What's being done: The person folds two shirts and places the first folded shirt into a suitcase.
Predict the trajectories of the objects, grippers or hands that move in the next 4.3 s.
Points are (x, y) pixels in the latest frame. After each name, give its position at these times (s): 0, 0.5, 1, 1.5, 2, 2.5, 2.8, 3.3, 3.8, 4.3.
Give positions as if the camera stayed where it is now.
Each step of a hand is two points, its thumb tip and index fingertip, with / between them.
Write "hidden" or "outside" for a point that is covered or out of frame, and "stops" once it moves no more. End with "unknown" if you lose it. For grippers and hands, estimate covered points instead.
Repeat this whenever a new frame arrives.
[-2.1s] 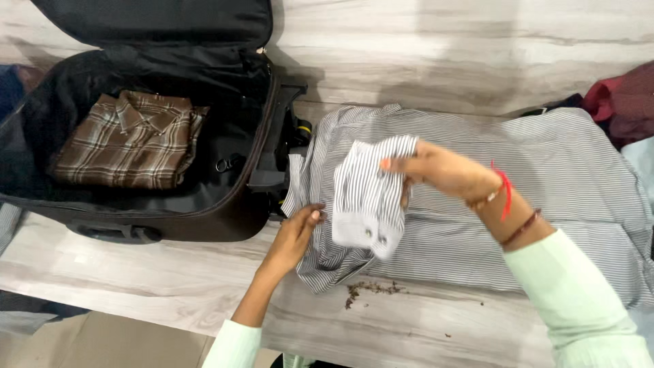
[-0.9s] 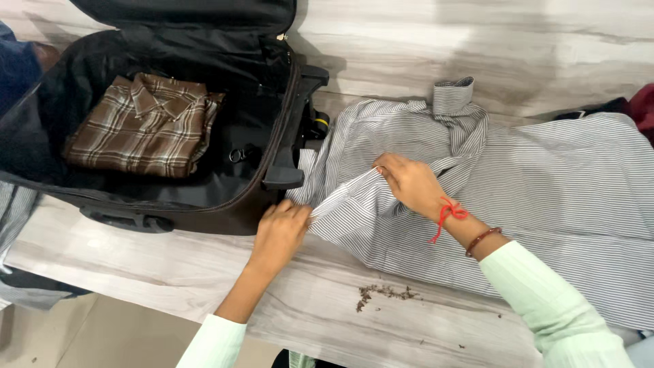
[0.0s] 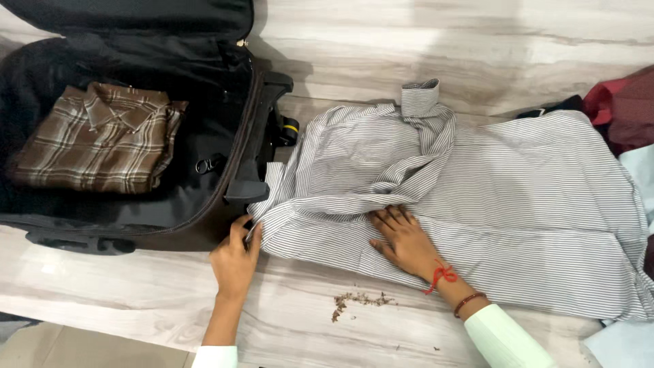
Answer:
grey and white striped shirt: (455, 204) (457, 209) (450, 200) (445, 200) (445, 195) (436, 197) (442, 199) (470, 200) (459, 210) (459, 209)
left hand: (259, 226)/(247, 219) (289, 229)/(283, 209) (357, 254)/(352, 218) (401, 207)/(405, 199) (409, 212)/(427, 192) (457, 264)/(461, 225) (460, 269)/(461, 228) (421, 259)/(432, 237) (314, 259)/(306, 232) (350, 247)/(336, 212)
right hand: (372, 244)/(372, 217) (374, 239)/(375, 219) (401, 260)/(408, 227) (558, 229)/(540, 206) (534, 222)/(532, 199) (550, 251)/(574, 222) (553, 249)/(578, 218) (417, 233)/(419, 200) (379, 248)/(382, 214) (377, 248)/(378, 216)

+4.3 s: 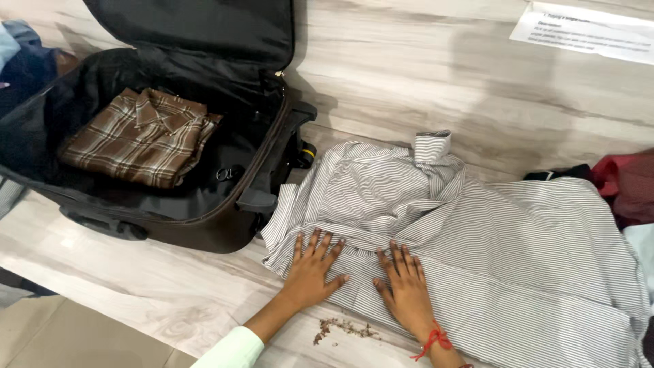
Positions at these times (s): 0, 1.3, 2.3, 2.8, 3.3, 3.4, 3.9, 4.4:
grey and white striped shirt: (460, 256) (458, 260) (454, 259) (450, 259) (446, 258) (442, 256) (450, 262) (442, 255)
left hand: (349, 275)/(342, 238) (358, 274)/(364, 254) (373, 251)/(372, 232) (374, 244)/(371, 231) (333, 211)/(331, 207) (336, 209)/(335, 205) (339, 208)/(340, 203) (334, 207)/(335, 201)
right hand: (375, 280)/(381, 249) (373, 282)/(379, 251) (438, 172)/(448, 163) (465, 147)/(472, 140) (497, 176)/(514, 157) (452, 204)/(463, 189) (419, 196)/(412, 183) (563, 221)/(567, 199)

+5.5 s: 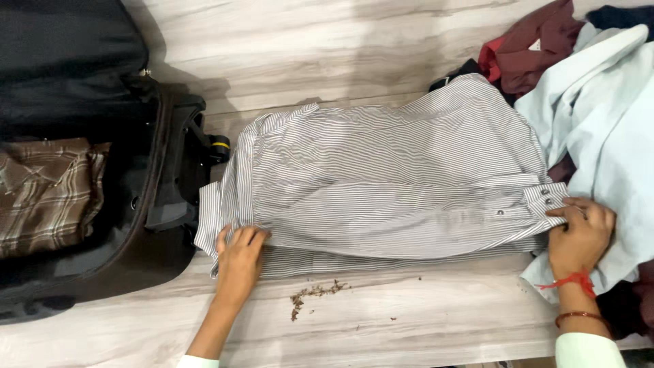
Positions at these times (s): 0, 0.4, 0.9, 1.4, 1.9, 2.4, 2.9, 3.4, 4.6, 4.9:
grey and white striped shirt: (386, 189) (388, 182) (389, 184) (390, 184) (384, 206) (388, 220) (394, 223) (389, 218) (376, 232) (372, 231)
left hand: (255, 251)/(268, 234) (236, 265)/(250, 256) (234, 266)/(247, 250) (334, 231)/(346, 211) (341, 264)/(334, 222) (375, 204)/(371, 172) (333, 155)/(332, 139) (315, 136)/(308, 131) (384, 196)/(389, 180) (393, 187)/(390, 184)
right hand: (571, 230)/(554, 218) (571, 223)/(560, 219) (582, 215)/(584, 215) (456, 201)/(445, 185) (438, 231)/(445, 201) (430, 190)/(432, 160) (494, 131)/(478, 110) (510, 111)/(516, 106) (488, 173)/(466, 160) (464, 184)/(459, 169)

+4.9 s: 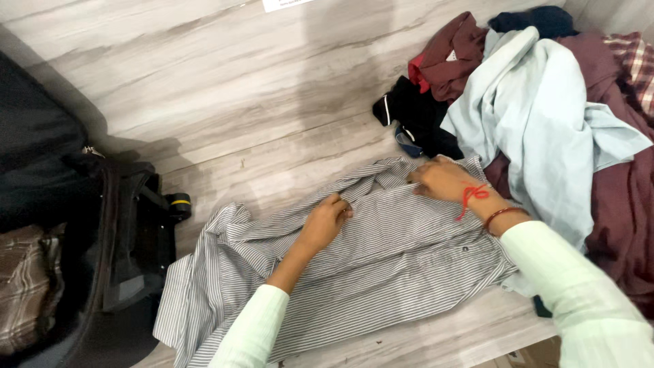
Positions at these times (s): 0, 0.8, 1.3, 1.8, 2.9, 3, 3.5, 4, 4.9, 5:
grey and white striped shirt: (342, 261) (344, 261) (347, 264) (345, 267) (357, 260) (358, 261) (355, 261) (355, 264) (355, 258) (355, 258)
left hand: (351, 214)/(348, 211) (371, 211)/(364, 199) (369, 215)/(363, 209) (360, 215)/(354, 202) (386, 238)/(374, 207) stops
right hand: (417, 195)/(410, 182) (412, 201)/(394, 185) (485, 165)/(470, 160) (491, 150)/(488, 140) (442, 174)/(463, 149) (451, 172)/(462, 155) (476, 154)/(478, 153) (483, 150)/(488, 151) (432, 185)/(441, 159) (434, 186)/(442, 160)

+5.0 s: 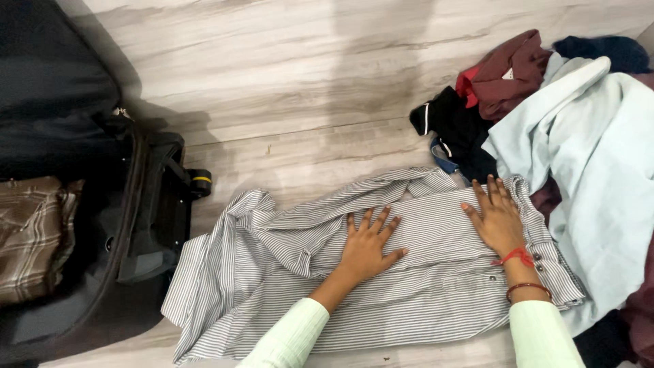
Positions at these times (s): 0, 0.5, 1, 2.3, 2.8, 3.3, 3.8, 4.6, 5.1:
grey and white striped shirt: (373, 268) (372, 279) (362, 296) (375, 284) (368, 285) (374, 282) (379, 278) (379, 270) (379, 278)
left hand: (407, 252)/(399, 217) (352, 310)/(356, 295) (217, 219)/(207, 185) (223, 228)/(225, 222) (206, 225)/(208, 224) (202, 214)/(195, 210) (249, 228)/(252, 222) (223, 208)/(203, 218) (296, 262)/(266, 231)
right hand: (463, 206)/(476, 180) (388, 213)/(391, 206) (372, 197)/(378, 172) (335, 254)/(338, 244) (379, 226)/(376, 236) outside (349, 229)/(347, 203) (349, 229)/(353, 202) (353, 227)/(356, 203)

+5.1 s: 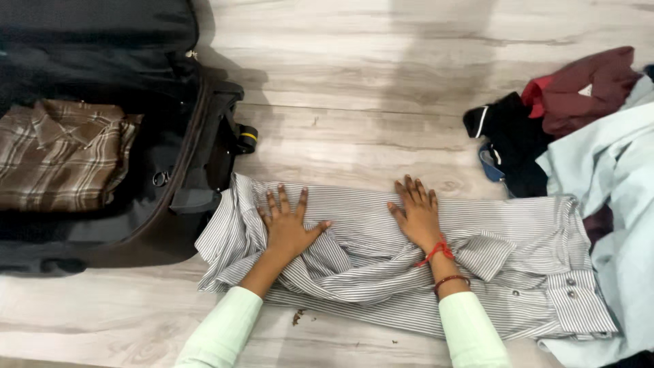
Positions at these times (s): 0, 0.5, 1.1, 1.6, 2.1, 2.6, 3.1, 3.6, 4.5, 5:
grey and white striped shirt: (404, 261) (394, 252) (395, 253) (399, 253) (394, 250) (399, 260) (401, 258) (400, 253) (407, 253) (402, 250)
left hand: (329, 226)/(305, 191) (323, 220)/(296, 183) (294, 241)/(298, 228) (311, 232)/(308, 220) (325, 184)/(320, 183) (280, 161)/(273, 159) (274, 169)/(263, 175) (296, 189)/(311, 180) (324, 216)/(333, 202) (380, 227)/(379, 200)
right hand: (389, 206)/(398, 184) (488, 249)/(507, 211) (628, 262)/(636, 234) (616, 263)/(632, 270) (590, 218)/(596, 223) (508, 218)/(528, 204) (418, 217)/(427, 191) (388, 238)/(392, 222) (348, 263)/(342, 258) (414, 222)/(425, 197)

